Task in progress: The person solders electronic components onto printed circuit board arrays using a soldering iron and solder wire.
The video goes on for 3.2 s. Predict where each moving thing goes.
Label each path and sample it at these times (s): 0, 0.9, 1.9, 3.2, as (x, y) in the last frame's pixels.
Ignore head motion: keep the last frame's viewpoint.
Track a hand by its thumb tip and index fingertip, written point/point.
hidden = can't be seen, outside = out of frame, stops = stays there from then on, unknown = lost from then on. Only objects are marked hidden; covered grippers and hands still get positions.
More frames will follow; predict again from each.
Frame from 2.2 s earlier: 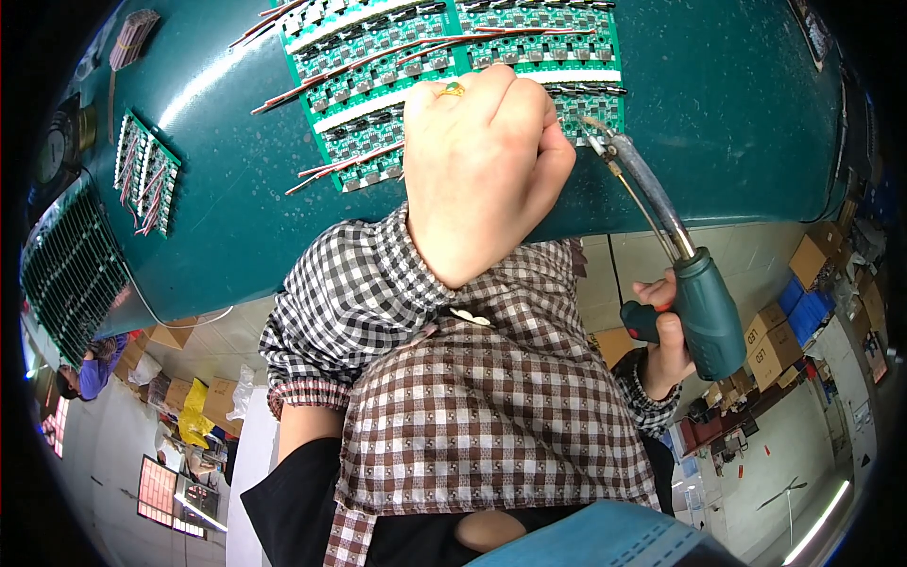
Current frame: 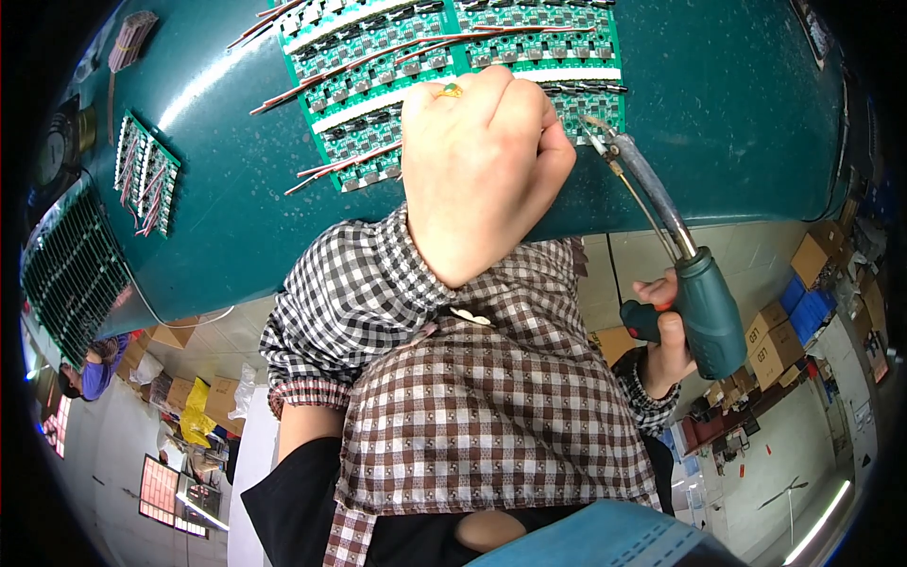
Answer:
teal soldering gun: (701, 291) (761, 244) (747, 242) (736, 277)
left hand: (537, 127)/(534, 130) outside (515, 181)/(550, 144) (548, 128)/(547, 126)
right hand: (662, 320)/(672, 267) (752, 275)/(724, 224) (743, 276)/(709, 225) (714, 309)/(700, 259)

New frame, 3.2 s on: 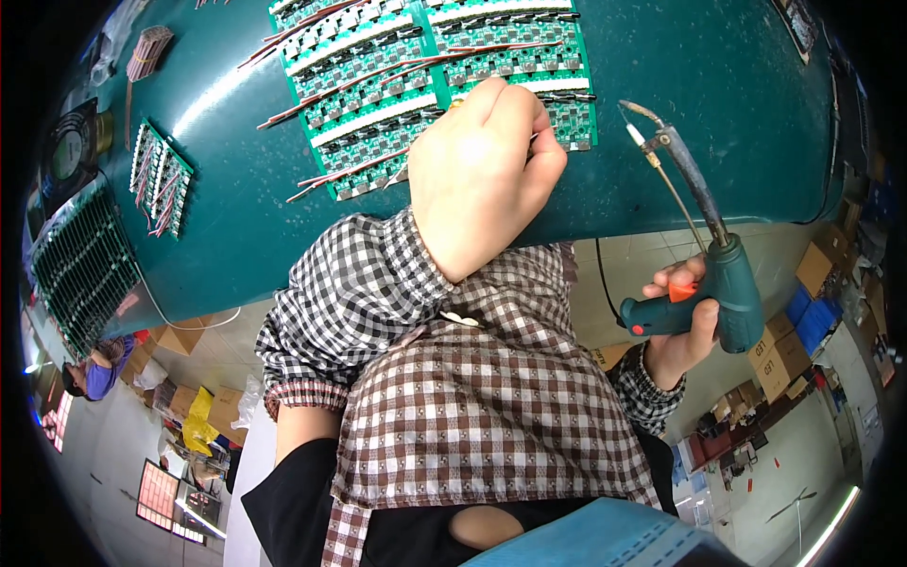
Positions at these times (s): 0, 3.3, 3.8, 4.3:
teal soldering gun: (730, 272) (693, 285) stops
right hand: (708, 305)/(694, 258) (652, 309)/(662, 270) (655, 309)/(667, 263) (659, 312)/(668, 263)

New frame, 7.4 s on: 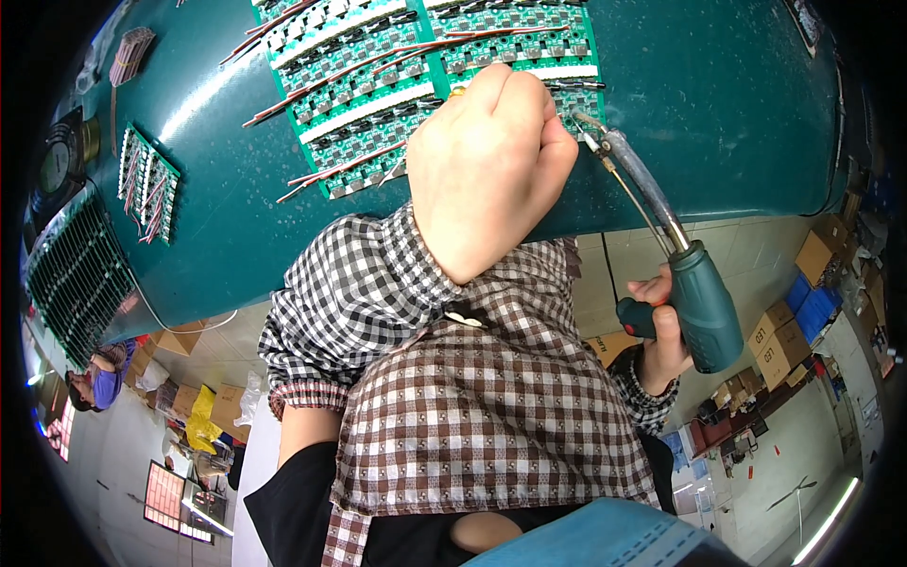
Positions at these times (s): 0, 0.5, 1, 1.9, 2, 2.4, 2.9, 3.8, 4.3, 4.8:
teal soldering gun: (696, 282) (693, 280) (697, 282) (822, 177) (808, 199) (673, 286) (652, 296) (649, 303) stops
right hand: (658, 312)/(666, 259) (655, 308)/(666, 259) (661, 312)/(669, 262) (801, 170)/(803, 157) (790, 198)/(787, 177) (649, 319)/(647, 269) (616, 325)/(622, 284) stops

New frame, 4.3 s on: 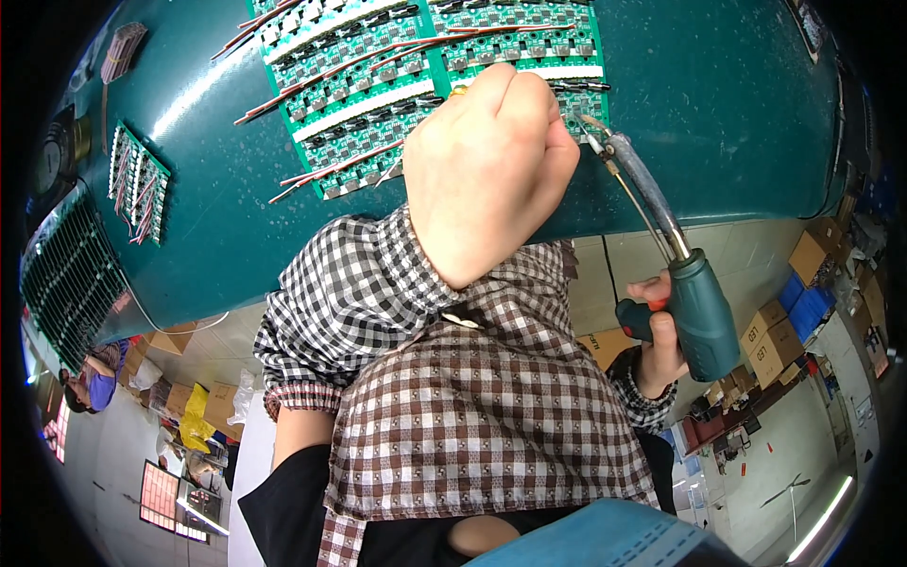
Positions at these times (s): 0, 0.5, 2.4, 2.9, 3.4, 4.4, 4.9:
teal soldering gun: (694, 291) (695, 290) (697, 290) (697, 291) (704, 292) (748, 107) (756, 119)
left hand: (539, 120)/(536, 118) (539, 121)/(536, 119) (545, 121)/(541, 119) (546, 123)/(542, 121) (547, 120)/(543, 118) (522, 172)/(538, 107) outside
right hand: (656, 316)/(667, 267) (655, 319)/(664, 271) (657, 319)/(669, 267) (658, 318)/(669, 266) (667, 319)/(675, 267) (758, 140)/(709, 91) (758, 136)/(720, 105)

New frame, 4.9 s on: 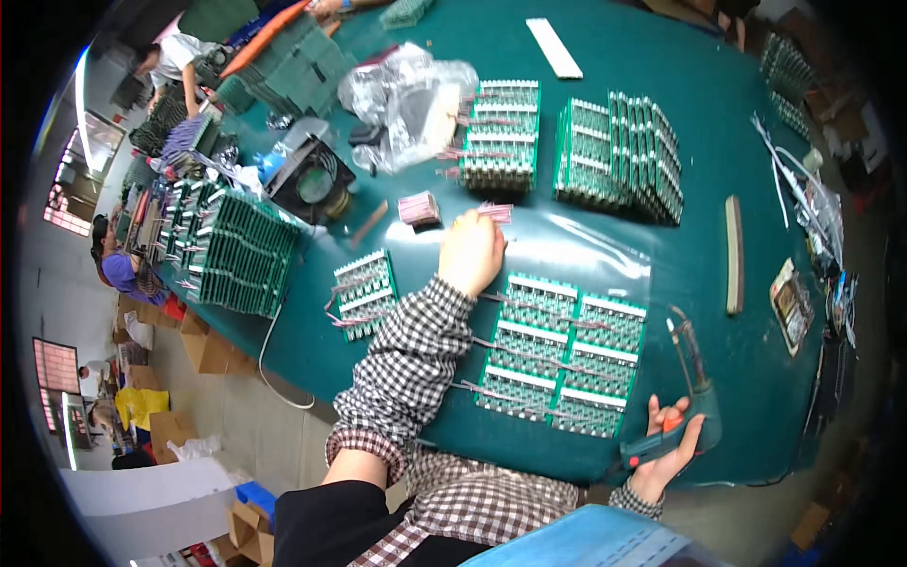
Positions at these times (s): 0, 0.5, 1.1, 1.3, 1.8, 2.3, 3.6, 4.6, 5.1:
teal soldering gun: (703, 407) (702, 412) (696, 486) (694, 487) (681, 500) (662, 509) (650, 513) stops
short red, white and black wire: (523, 254) (538, 278) hidden hidden hidden hidden hidden hidden hidden
left hand: (499, 234)/(489, 233) (529, 281)/(525, 278) (589, 413)/(591, 407) stops
right hand: (702, 416)/(683, 403) (701, 427)/(679, 410) (692, 506)/(671, 483) (689, 510)/(670, 488) (668, 518)/(661, 495) (639, 525)/(647, 501) (620, 525)/(627, 508) stops

